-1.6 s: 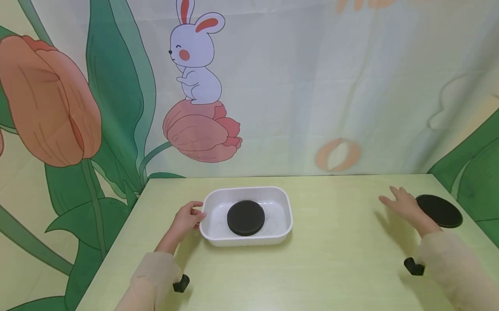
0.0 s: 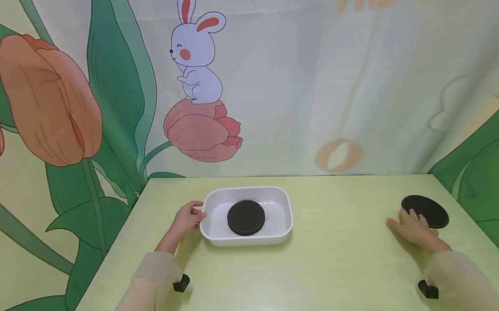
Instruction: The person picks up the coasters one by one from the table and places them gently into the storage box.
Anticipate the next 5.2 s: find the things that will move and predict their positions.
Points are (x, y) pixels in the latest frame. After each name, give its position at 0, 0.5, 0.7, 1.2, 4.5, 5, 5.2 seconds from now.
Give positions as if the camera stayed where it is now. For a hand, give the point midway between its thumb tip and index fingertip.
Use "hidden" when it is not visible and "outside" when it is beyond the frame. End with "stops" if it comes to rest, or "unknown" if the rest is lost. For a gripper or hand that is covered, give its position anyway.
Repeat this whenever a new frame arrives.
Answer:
round black coaster: (425, 212) (417, 214) (414, 214) (406, 215) (395, 231) stops
right hand: (383, 209) (379, 213) (378, 213) (381, 213) (396, 219) (396, 216) (392, 213)

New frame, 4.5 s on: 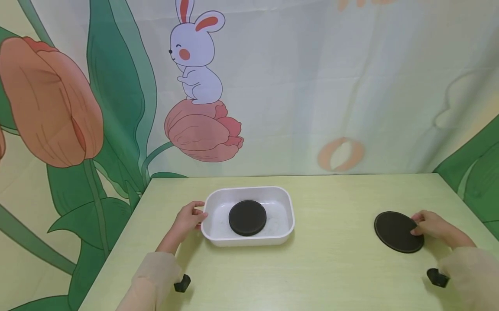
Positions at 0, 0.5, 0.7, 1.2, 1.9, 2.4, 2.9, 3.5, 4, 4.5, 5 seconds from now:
round black coaster: (399, 232) (398, 231) (395, 231) (382, 227) (348, 219) (323, 216) (301, 216) (277, 214) (262, 213) (253, 211) (249, 212)
right hand: (400, 219) (400, 216) (396, 214) (382, 208) (351, 202) (329, 201) (308, 201) (287, 199) (274, 199) (265, 198) (262, 200)

